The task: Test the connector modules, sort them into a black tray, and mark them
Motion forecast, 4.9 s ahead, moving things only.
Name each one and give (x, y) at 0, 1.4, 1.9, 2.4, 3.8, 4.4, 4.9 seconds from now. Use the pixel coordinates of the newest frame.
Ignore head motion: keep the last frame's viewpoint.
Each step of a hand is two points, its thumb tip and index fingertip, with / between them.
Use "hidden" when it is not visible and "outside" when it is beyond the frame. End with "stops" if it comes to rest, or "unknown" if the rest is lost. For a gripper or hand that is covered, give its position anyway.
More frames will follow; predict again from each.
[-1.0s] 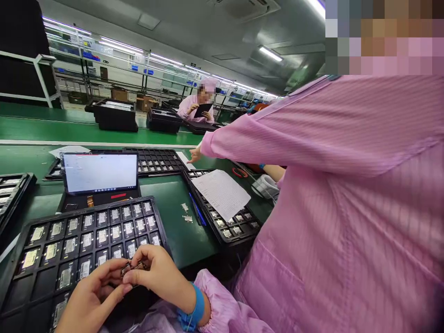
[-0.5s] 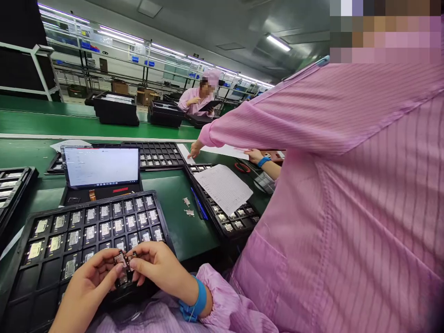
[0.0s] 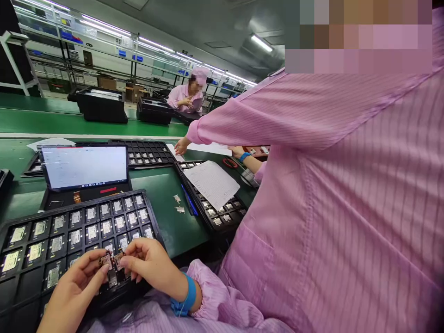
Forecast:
small metal connector module: (106, 264) (104, 273) (104, 281) hidden (112, 296) stops
small metal connector module: (119, 262) (113, 274) (114, 281) (103, 295) (128, 287) stops
left hand: (110, 265)/(106, 253) (111, 276)/(110, 264) (111, 285)/(111, 273) unknown
right hand: (115, 265)/(125, 262) (107, 278)/(122, 272) (105, 289)/(121, 282) (101, 308)/(112, 297) (129, 282)/(138, 290) stops

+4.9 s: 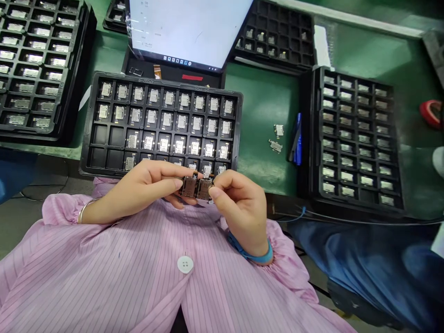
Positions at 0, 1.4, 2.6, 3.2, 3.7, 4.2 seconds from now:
small metal connector module: (189, 187) (189, 182) (187, 178) (188, 173) (179, 171) (139, 157)
small metal connector module: (204, 190) (202, 185) (202, 182) (198, 176) (194, 172) (166, 164)
left hand: (186, 182)/(206, 175) (194, 182)/(201, 172) (184, 173)/(201, 169) (195, 171)/(194, 169) (181, 151)/(193, 164) (138, 151)/(143, 153)
right hand: (209, 185)/(218, 200) (209, 181)/(216, 196) (207, 179)/(213, 192) (204, 174)/(210, 187) (201, 170)/(205, 183) (172, 165)/(178, 175)

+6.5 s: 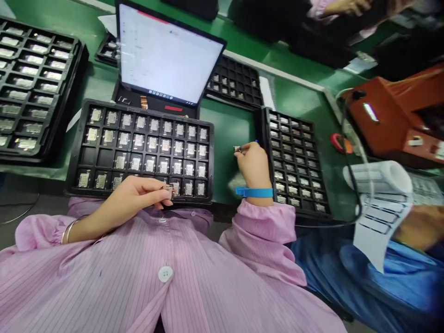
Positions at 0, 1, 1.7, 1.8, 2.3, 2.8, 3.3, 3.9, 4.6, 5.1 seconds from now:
small metal connector module: (168, 190) (161, 193) (164, 193) (162, 192) (161, 190) (159, 192) (160, 193) (157, 195) stops
small metal connector module: (237, 150) (227, 158) (231, 160) (225, 160) (180, 190) (170, 194) (171, 195) (171, 196) stops
left hand: (173, 193)/(172, 205) (160, 188)/(172, 188) (165, 187)/(173, 190) (164, 186)/(173, 187) (161, 185)/(171, 183) (157, 187)/(167, 185) (165, 202)/(172, 186) (162, 196)/(174, 184) (156, 196)/(170, 185) (156, 194)/(169, 184)
right hand: (237, 155)/(240, 149) (219, 161)/(219, 155) (227, 163)/(234, 163) (225, 167)/(230, 163) (182, 187)/(189, 196) (172, 192)/(181, 201) (174, 193)/(183, 201) (175, 193)/(182, 201) (174, 193)/(181, 202) (172, 192)/(178, 200)

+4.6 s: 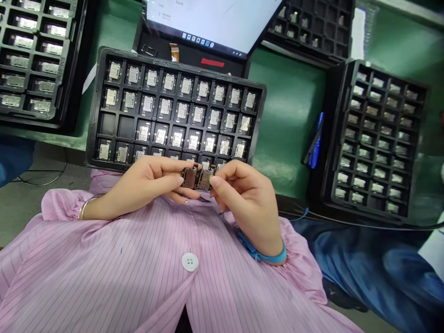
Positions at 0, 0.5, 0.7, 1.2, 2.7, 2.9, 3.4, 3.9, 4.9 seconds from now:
small metal connector module: (189, 178) (188, 176) (186, 176) (141, 139) (110, 125) stops
small metal connector module: (205, 179) (202, 177) (200, 177) (192, 172) (128, 129) stops
small metal connector module: (230, 121) (230, 121) (230, 121) (230, 121) (230, 121) (230, 121) (237, 122) (281, 128) (275, 141)
small metal connector module: (246, 124) (246, 124) (246, 124) (246, 124) (246, 124) (246, 124) (250, 125) (296, 137) (282, 148)
left hand: (187, 179)/(207, 167) (188, 177)/(204, 165) (185, 174)/(200, 166) (142, 137)/(151, 133) (235, 125)/(230, 113) (231, 124)/(232, 113) (232, 123)/(238, 121) (296, 122)/(268, 119) (291, 143)/(276, 136)
right hand: (211, 177)/(219, 188) (208, 175)/(215, 186) (205, 175)/(214, 186) (198, 171)/(204, 182) (250, 127)/(246, 120) (252, 128)/(250, 123) (256, 129)/(260, 125) (328, 132)/(314, 144) (309, 143)/(301, 160)

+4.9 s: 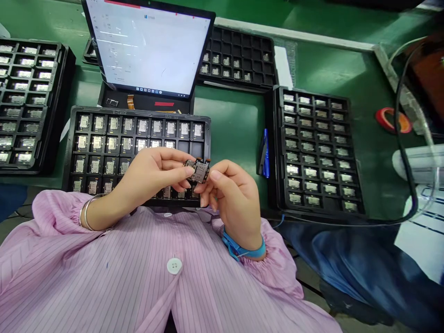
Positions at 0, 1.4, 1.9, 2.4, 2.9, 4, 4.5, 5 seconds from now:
small metal connector module: (192, 168) (189, 174) (190, 173) (190, 171) (191, 176) (182, 151) hidden hidden
small metal connector module: (201, 172) (205, 176) (198, 172) (201, 174) (212, 177) (196, 152) hidden hidden
left hand: (197, 171)/(195, 164) (185, 168)/(193, 167) (196, 169)/(194, 166) (190, 171)/(193, 164) (190, 174)/(197, 166) (178, 148)/(179, 138) (157, 154)/(157, 144) (155, 147)/(158, 143)
right hand: (210, 169)/(211, 181) (207, 174)/(214, 185) (201, 173)/(207, 183) (204, 176)/(209, 185) (214, 177)/(222, 187) (201, 153)/(207, 158) (172, 152)/(169, 148) (176, 147)/(171, 140)

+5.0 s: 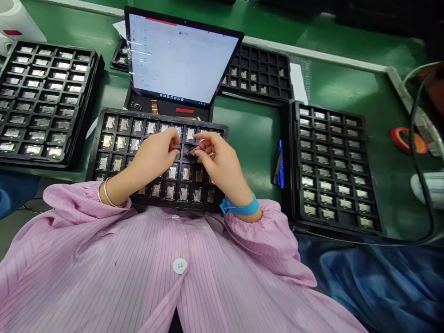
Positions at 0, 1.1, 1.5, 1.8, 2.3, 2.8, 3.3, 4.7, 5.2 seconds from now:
small metal connector module: (176, 147) (169, 162) (171, 167) (178, 180) (180, 179) (178, 179) (177, 178) hidden hidden
small metal connector module: (194, 151) (176, 165) (182, 169) (186, 182) (194, 181) (192, 180) (190, 179) hidden hidden
left hand: (177, 151)/(180, 147) (178, 167)/(173, 162) (179, 171)/(175, 165) (187, 185)/(187, 175) (179, 173)/(182, 170) (176, 173)/(181, 169) (175, 174)/(182, 167) (144, 144)/(146, 140) (144, 145)/(149, 139)
right hand: (198, 152)/(194, 145) (196, 117)/(205, 89) (187, 164)/(187, 171) (187, 185)/(195, 194) (197, 181)/(206, 191) (194, 181)/(205, 189) (194, 180)/(204, 189) (165, 148)/(161, 148) (169, 145)/(162, 139)

